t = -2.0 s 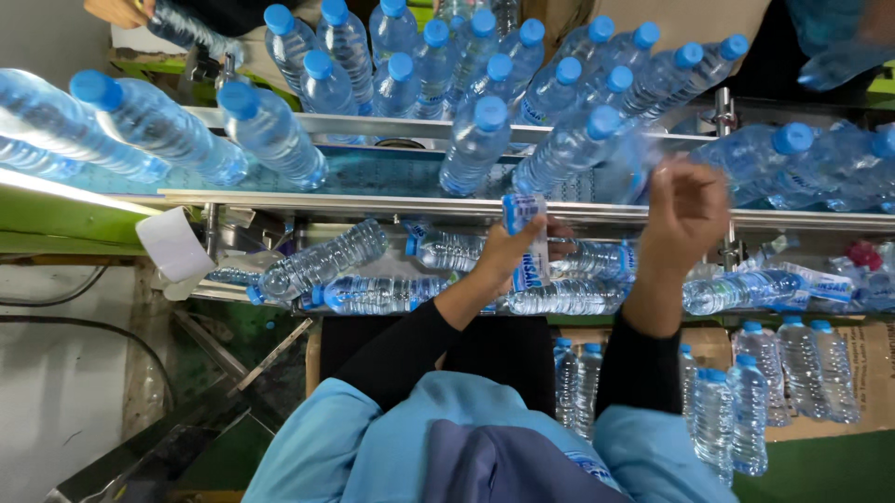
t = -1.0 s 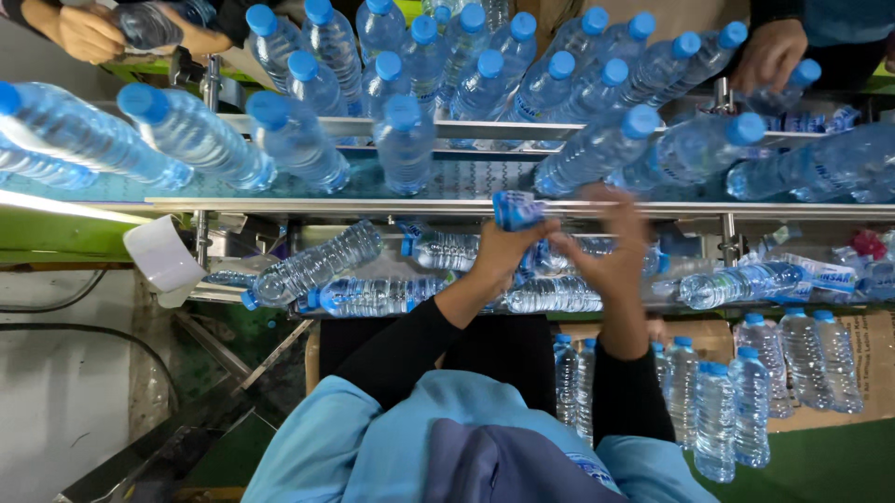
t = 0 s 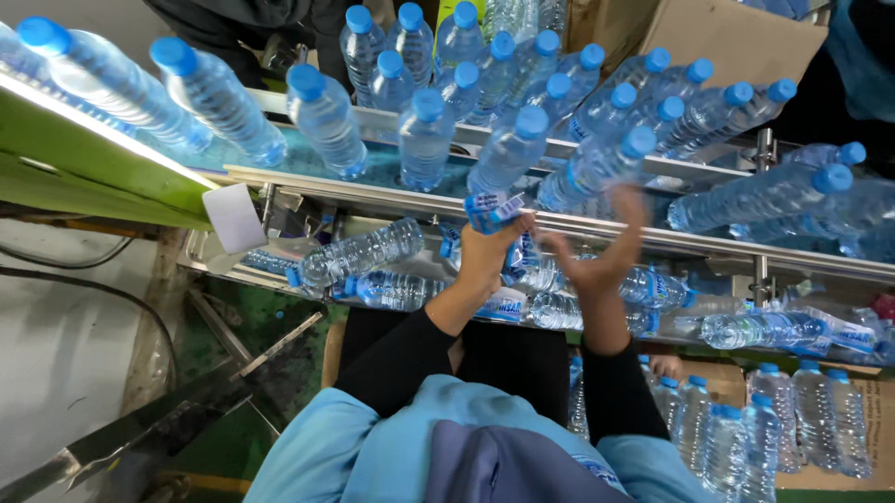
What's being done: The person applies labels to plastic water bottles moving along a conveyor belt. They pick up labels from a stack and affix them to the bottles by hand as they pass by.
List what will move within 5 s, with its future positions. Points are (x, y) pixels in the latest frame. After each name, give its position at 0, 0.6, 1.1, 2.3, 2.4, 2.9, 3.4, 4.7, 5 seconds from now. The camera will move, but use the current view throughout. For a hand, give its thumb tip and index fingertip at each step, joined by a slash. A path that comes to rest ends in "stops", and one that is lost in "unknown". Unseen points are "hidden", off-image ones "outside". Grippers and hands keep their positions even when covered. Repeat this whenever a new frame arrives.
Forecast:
stack of blue and white labels: (505, 229) (516, 240) (526, 237) (522, 245) (525, 245) (520, 242) (518, 243) (547, 262) (550, 265)
blue and white label sleeve: hidden hidden hidden hidden hidden (565, 224) (590, 152) hidden hidden
blue and white label sleeve: hidden hidden hidden hidden hidden hidden hidden (700, 162) (727, 161)
left hand: (531, 219)/(520, 214) (530, 216)/(543, 218) (554, 227)/(540, 224) (541, 237)/(547, 214) (547, 234)/(550, 215) (542, 221)/(537, 231) (537, 241)/(542, 217) (566, 242)/(579, 246) (570, 246)/(583, 251)
right hand: (542, 228)/(594, 197) (609, 133)/(624, 114) (564, 233)/(608, 207) (614, 160)/(713, 132) (614, 177)/(718, 162) (596, 210)/(606, 216) (586, 161)/(641, 119) (737, 167)/(733, 171) (733, 172)/(771, 146)

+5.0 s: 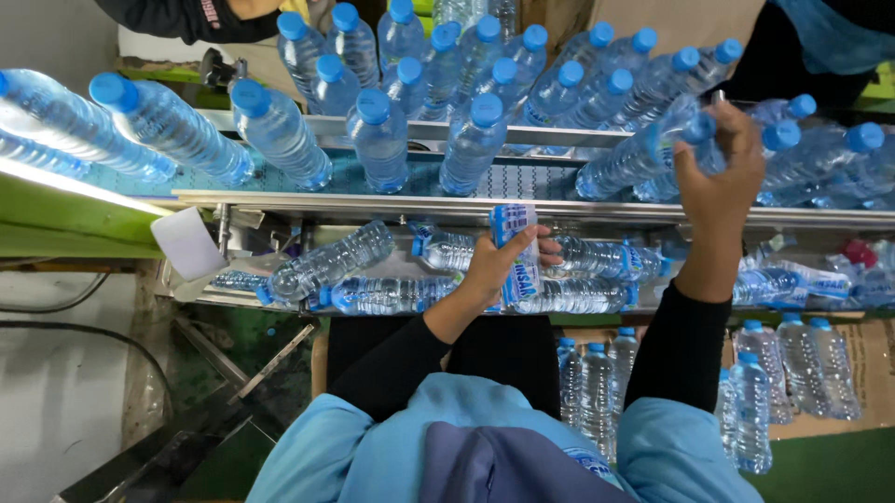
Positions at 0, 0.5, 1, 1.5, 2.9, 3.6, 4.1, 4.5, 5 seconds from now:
stack of blue and white labels: (517, 253) (516, 253) (524, 255) (540, 242) (526, 240) (542, 241) (538, 254) (543, 244) (551, 243)
blue and white label sleeve: (677, 130) (743, 132) (784, 139) hidden hidden hidden hidden hidden hidden
blue and white label sleeve: hidden hidden hidden hidden hidden (567, 235) (669, 139) (680, 151) hidden
left hand: (534, 231)/(549, 235) (529, 235)/(545, 232) (539, 245)/(552, 230) (569, 237)/(561, 238) (554, 230)/(547, 231) (563, 243)/(556, 249) (559, 229)/(571, 236) (567, 234)/(573, 221) (572, 205)/(574, 227)
right hand: (684, 140)/(716, 110) (739, 137)/(835, 137) (763, 129)/(886, 136) (694, 204)/(725, 204) (599, 218)/(607, 214) (570, 239)/(585, 232) (635, 138)/(656, 135) (659, 161)/(770, 143) (643, 201)/(649, 201)

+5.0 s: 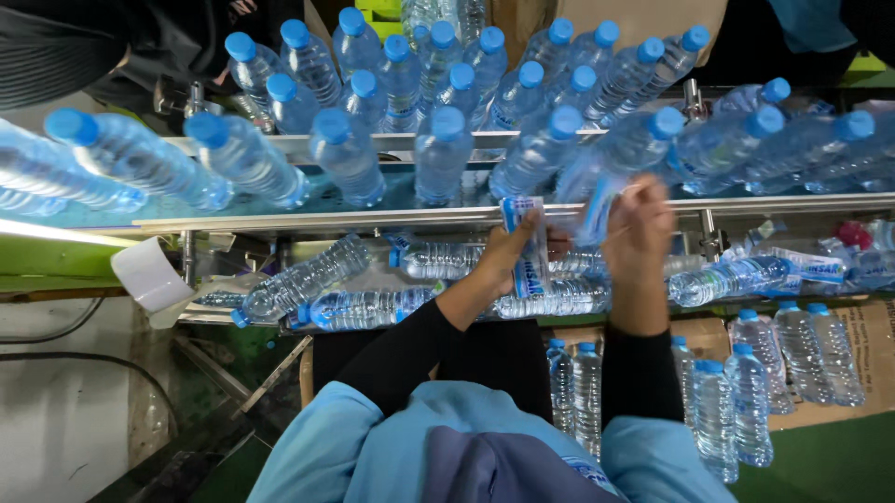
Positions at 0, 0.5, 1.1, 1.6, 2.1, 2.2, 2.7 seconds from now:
blue and white label sleeve: (597, 203) (607, 145) hidden hidden hidden hidden hidden
blue and white label sleeve: hidden hidden hidden hidden (602, 123) (576, 104) hidden
left hand: (544, 207)/(551, 228) (536, 226)/(539, 202) (533, 210)/(550, 223) (547, 226)/(550, 219) (526, 209)/(536, 221) (524, 205)/(538, 216) (543, 228)/(531, 218)
right hand: (616, 198)/(622, 199) (589, 152)/(675, 103) (649, 163)/(655, 162) (624, 188)/(746, 160) (584, 156)/(592, 157) (572, 126)/(578, 118) (562, 220)/(647, 169)

